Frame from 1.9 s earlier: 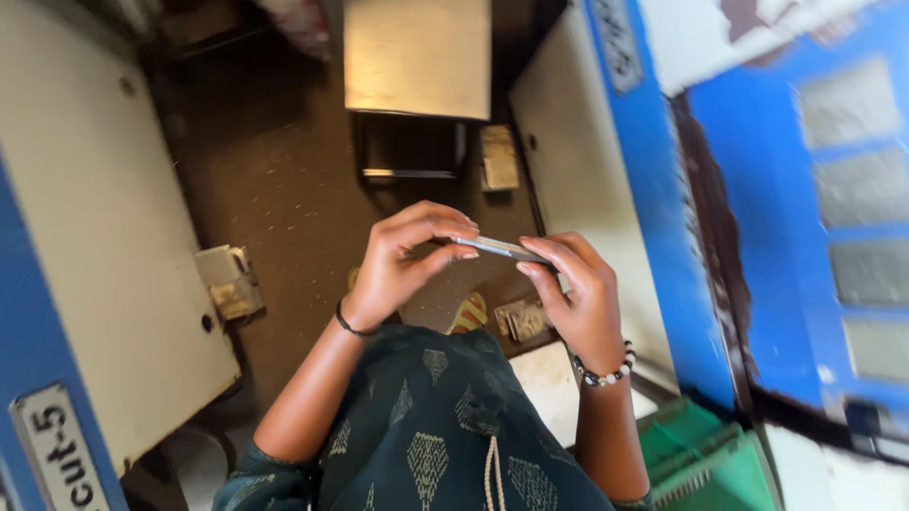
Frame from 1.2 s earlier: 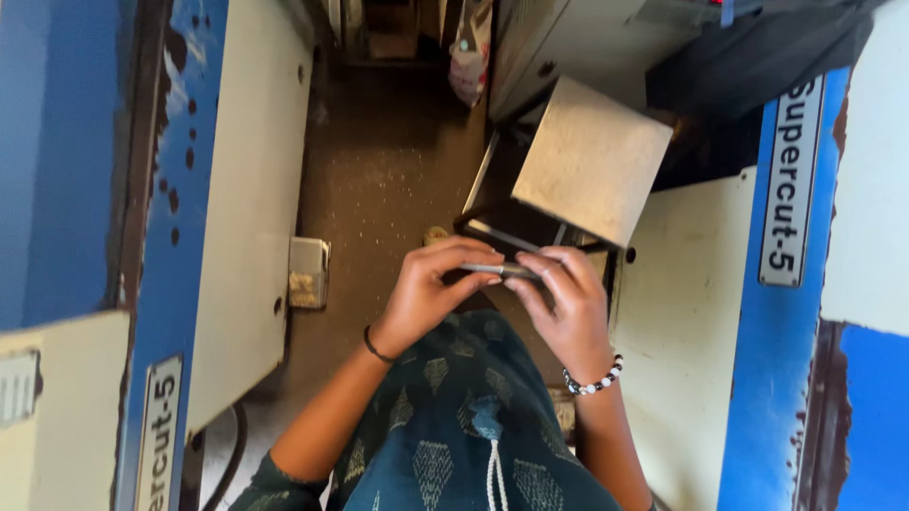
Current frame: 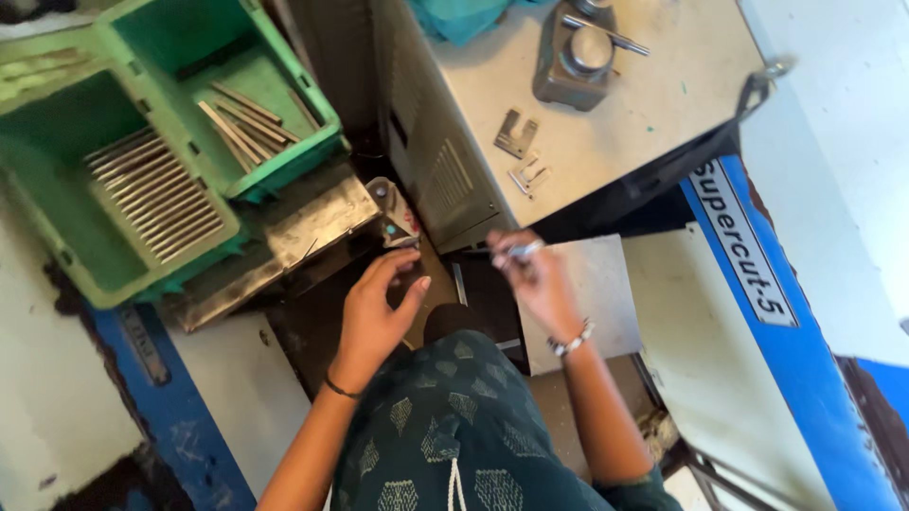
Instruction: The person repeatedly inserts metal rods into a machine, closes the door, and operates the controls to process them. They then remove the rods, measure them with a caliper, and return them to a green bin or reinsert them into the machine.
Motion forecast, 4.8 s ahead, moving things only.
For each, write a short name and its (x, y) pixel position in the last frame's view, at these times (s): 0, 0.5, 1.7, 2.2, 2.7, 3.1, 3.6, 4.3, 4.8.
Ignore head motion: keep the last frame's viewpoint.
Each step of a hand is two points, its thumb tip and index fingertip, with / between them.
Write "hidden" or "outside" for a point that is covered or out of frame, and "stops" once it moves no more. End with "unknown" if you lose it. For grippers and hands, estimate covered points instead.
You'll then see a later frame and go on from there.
shiny machined metal rod: (517, 254) (628, 49) (626, 23) (623, 39) (624, 23) (623, 23) (572, 92) (540, 120) (574, 118)
dark U-shaped snap gauge: (516, 133) (516, 133) (498, 139) (512, 147) (508, 147) (502, 148) (493, 134) (518, 123) (524, 132)
left hand: (424, 284)/(415, 258) (498, 229)/(491, 172) (497, 169)/(508, 132) (502, 155)/(515, 132) (507, 148)/(510, 134) (508, 147)/(508, 126) (503, 130)/(508, 110) (510, 127)/(530, 88) (509, 136)/(538, 94)
right hand: (497, 257)/(497, 247) (607, 63)/(613, 53) (599, 39)/(611, 32) (598, 51)/(611, 47) (594, 40)/(613, 37) (594, 38)/(612, 33) (561, 106)/(557, 99) (562, 101)/(523, 137) (562, 115)/(568, 146)

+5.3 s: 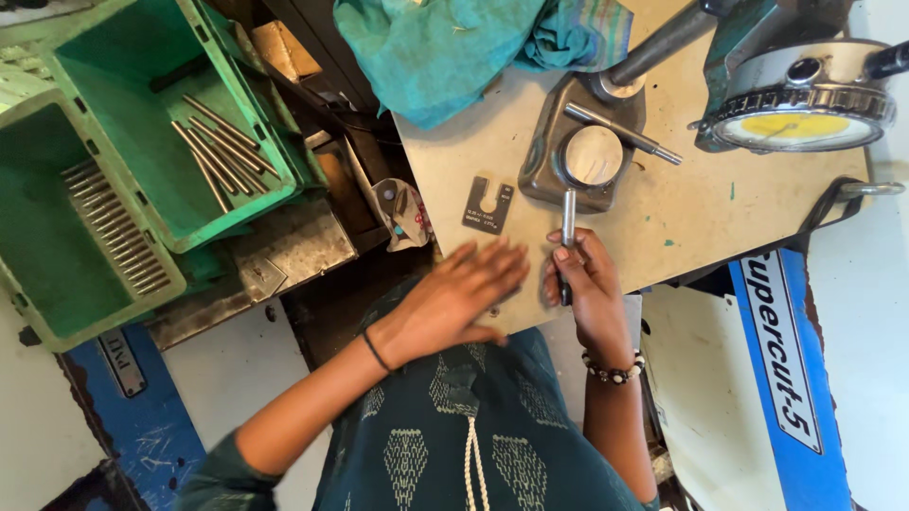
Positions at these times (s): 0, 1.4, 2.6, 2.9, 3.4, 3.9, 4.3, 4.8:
shiny machined metal rod: (568, 246) (508, 260) (501, 254) (352, 335) (281, 413) (232, 330) (204, 345) (189, 473)
small silver snap gauge: hidden (490, 257) (488, 279) (494, 280) (494, 280) hidden hidden hidden
left hand: (497, 336)/(521, 267) (480, 266)/(483, 244) (471, 302)/(476, 268) (353, 327)/(369, 303) (282, 398)/(288, 395) (237, 313)/(237, 309) (194, 325)/(203, 324) (165, 462)/(169, 456)
right hand: (560, 247)/(550, 240) (527, 262)/(511, 291) (490, 272)/(492, 242) (363, 370)/(351, 344) (235, 439)/(228, 429) (191, 152)/(196, 144) (163, 151)/(163, 126) (157, 147)/(164, 130)

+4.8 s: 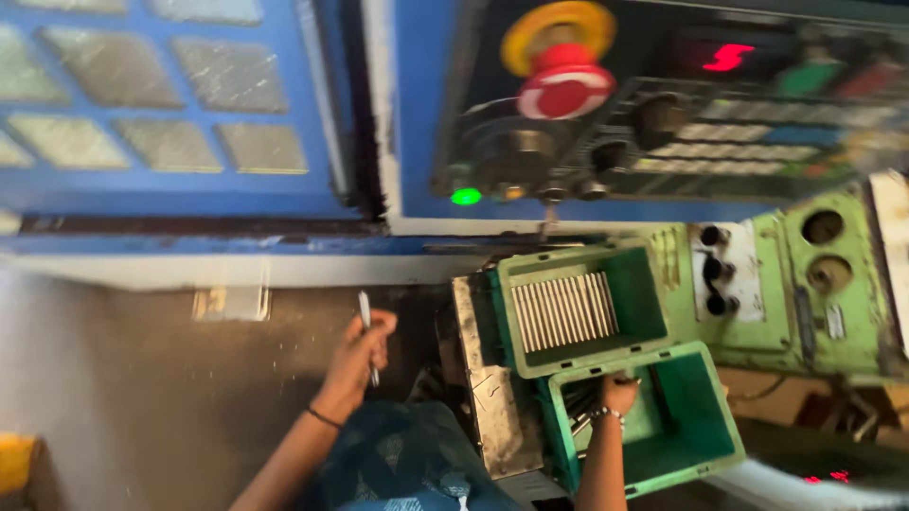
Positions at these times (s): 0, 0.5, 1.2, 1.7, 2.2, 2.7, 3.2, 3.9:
shiny machined metal rod: (369, 338) (315, 185) (340, 199) (322, 206) (357, 229) (353, 236) (360, 230) (354, 229)
dull gray metal rod: (611, 393) (642, 454) (294, 292) (231, 224) (235, 188) (261, 215) (255, 199) (257, 198)
left hand: (388, 324)/(389, 322) (335, 187)/(346, 181) (347, 209)/(362, 223) (329, 217)/(349, 218) (363, 235)/(367, 215) (368, 237)/(367, 218) (372, 234)/(374, 214) (371, 227)/(369, 209)
right hand: (612, 356)/(621, 362) (625, 400)/(623, 392) (277, 310)/(290, 286) (213, 239)/(222, 211) (222, 198)/(226, 181) (245, 226)/(249, 219) (246, 195)/(246, 198) (245, 197)/(247, 192)

